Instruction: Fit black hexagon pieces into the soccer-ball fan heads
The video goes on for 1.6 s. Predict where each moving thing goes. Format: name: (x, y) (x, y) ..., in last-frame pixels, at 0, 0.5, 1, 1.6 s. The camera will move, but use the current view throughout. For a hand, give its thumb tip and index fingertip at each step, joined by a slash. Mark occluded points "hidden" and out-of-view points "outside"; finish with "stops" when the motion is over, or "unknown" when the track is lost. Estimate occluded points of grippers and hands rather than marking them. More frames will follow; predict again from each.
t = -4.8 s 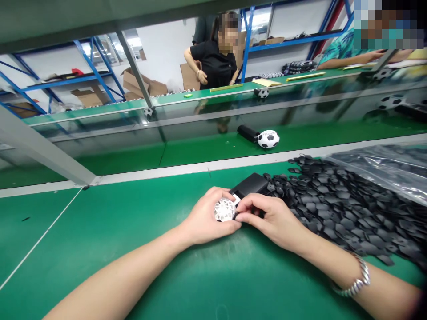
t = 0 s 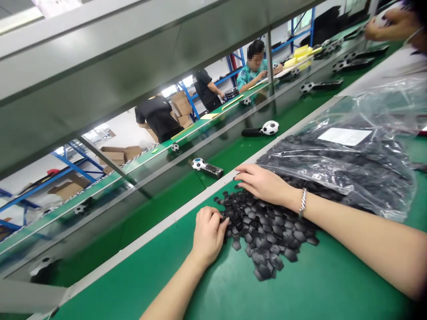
left hand: (225, 220)/(224, 223) (224, 219)/(218, 203) (238, 223)/(232, 205) (250, 242)/(248, 227)
right hand: (241, 183)/(236, 181) (240, 182)/(239, 181) (236, 180)/(236, 181) (233, 193)/(232, 194)

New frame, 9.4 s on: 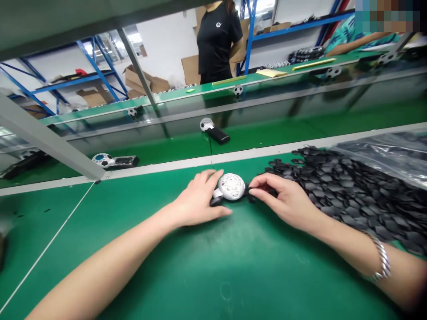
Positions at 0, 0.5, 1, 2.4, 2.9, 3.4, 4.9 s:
soccer-ball fan with black handle: (228, 188) (231, 189) (234, 191) (222, 193) (225, 194) (226, 193) (217, 186)
black hexagon piece: (250, 190) (237, 199) (237, 201) (221, 202) (222, 204) (222, 203) hidden
left hand: (229, 210)/(226, 173) (239, 207)/(238, 175) (236, 205)/(238, 176) (213, 199)/(237, 181) (244, 217)/(238, 182) (240, 214)/(242, 186) (219, 209)/(234, 188)
right hand: (252, 189)/(251, 189) (242, 198)/(244, 200) (243, 196)/(246, 188) (248, 204)/(241, 204) (245, 205)/(244, 208) (240, 201)/(240, 190) (247, 198)/(240, 198)

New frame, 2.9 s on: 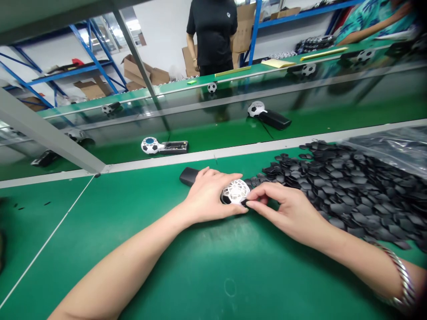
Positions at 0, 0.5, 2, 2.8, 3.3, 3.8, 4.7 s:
soccer-ball fan with black handle: (229, 190) (230, 189) (221, 182) (230, 190) (233, 188) (231, 187) (232, 181)
black hexagon piece: hidden hidden hidden (239, 209) (237, 207) (236, 205) (220, 200)
left hand: (249, 214)/(243, 177) (245, 211)/(247, 182) (223, 206)/(239, 183) (243, 217)/(247, 188) (237, 211)/(247, 193) (239, 211)/(244, 190) (234, 209)/(233, 178)
right hand: (250, 202)/(250, 205) (245, 197)/(245, 186) (252, 195)/(245, 194) (241, 206)/(248, 211) (239, 205)/(250, 194) (241, 191)/(239, 173) (262, 183)/(257, 189)

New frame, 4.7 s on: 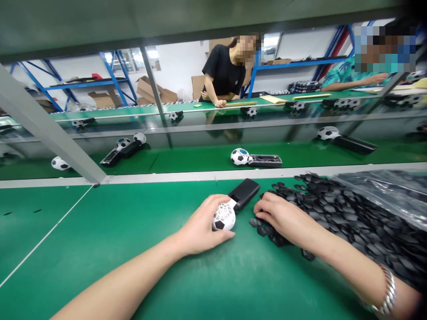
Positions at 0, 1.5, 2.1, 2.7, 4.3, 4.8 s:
soccer-ball fan with black handle: (233, 206) (233, 215) (233, 215) (232, 214) (218, 146) (218, 146)
soccer-ball fan with black handle: (132, 146) (132, 146) (132, 146) (132, 146) (193, 138) (202, 172)
left hand: (234, 236)/(234, 203) (228, 239)/(237, 210) (233, 239)/(236, 211) (236, 234)/(237, 213) (200, 144)/(195, 141) (183, 172)/(188, 175)
right hand: (261, 210)/(256, 216) (245, 225)/(236, 227) (245, 226)/(243, 227) (238, 223)/(239, 227) unknown

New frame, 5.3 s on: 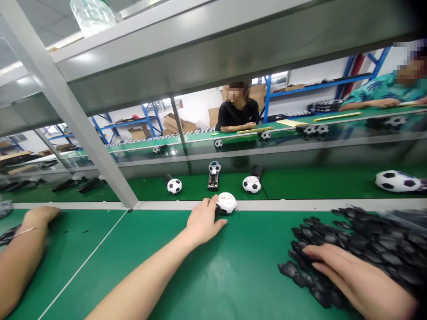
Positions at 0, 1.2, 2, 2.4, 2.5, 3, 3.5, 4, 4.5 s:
soccer-ball fan with black handle: (224, 204) (257, 257) (256, 258) (259, 252) (259, 251) (264, 252) (263, 253) (258, 252) (259, 255)
black hexagon piece: hidden (266, 275) (249, 271) (249, 265) (250, 266) (251, 265) (249, 264) (249, 263) (250, 269)
black hexagon piece: hidden hidden (283, 270) (287, 269) (287, 274) (281, 267) (283, 277) (282, 269) (272, 277)
left hand: (228, 224)/(222, 199) (271, 285)/(260, 236) (235, 257)/(269, 245) (275, 281)/(275, 257) (280, 277)/(279, 273) (282, 277)/(284, 285) (284, 290)/(293, 298) (271, 287)/(262, 237) (277, 291)/(265, 244)
right hand: (309, 261)/(302, 255) (272, 273)/(275, 274) (293, 269)/(290, 276) (289, 274)/(302, 284) (287, 278)/(301, 289) (294, 279)/(289, 279) (295, 290)/(276, 274) (284, 271)/(280, 275) (280, 277)/(280, 285)

